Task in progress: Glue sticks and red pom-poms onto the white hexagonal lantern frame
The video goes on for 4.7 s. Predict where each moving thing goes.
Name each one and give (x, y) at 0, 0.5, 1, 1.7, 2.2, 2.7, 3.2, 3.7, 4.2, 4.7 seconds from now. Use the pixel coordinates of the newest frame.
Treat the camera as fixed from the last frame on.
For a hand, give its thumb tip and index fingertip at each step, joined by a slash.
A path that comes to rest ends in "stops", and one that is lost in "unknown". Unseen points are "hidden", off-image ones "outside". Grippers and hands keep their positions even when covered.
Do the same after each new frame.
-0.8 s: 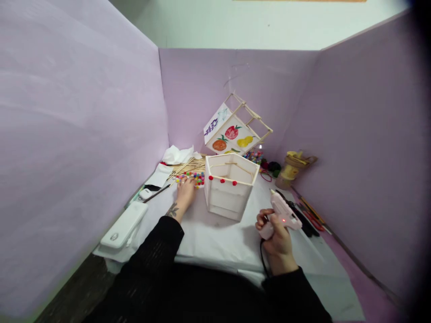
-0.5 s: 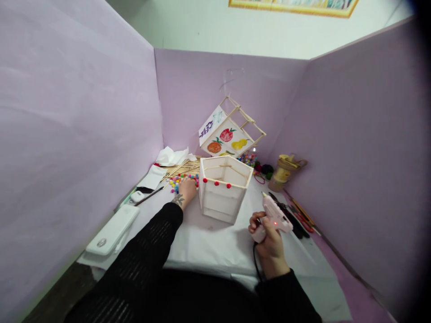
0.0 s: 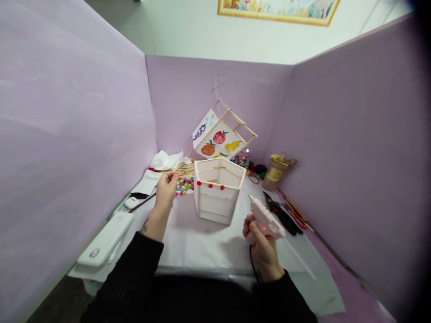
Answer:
pink hot glue gun: (264, 221) (253, 215) (252, 213) (251, 214) (249, 213) (277, 216) stops
red pom-pom: (168, 179) (195, 205) (196, 205) (197, 205) (201, 207) (239, 191) (238, 189) stops
left hand: (178, 174)/(179, 175) (195, 203)/(196, 201) (197, 203)/(197, 201) (197, 204)/(198, 201) (201, 208)/(202, 206) (236, 190)/(238, 187) (235, 189)/(235, 186) (232, 191)/(231, 186) (236, 188)/(236, 187) (238, 187)/(237, 186)
right hand: (249, 221)/(248, 218) (240, 216)/(240, 217) (239, 214)/(241, 216) (239, 214)/(240, 216) (239, 217)/(242, 219) (261, 217)/(259, 216) stops

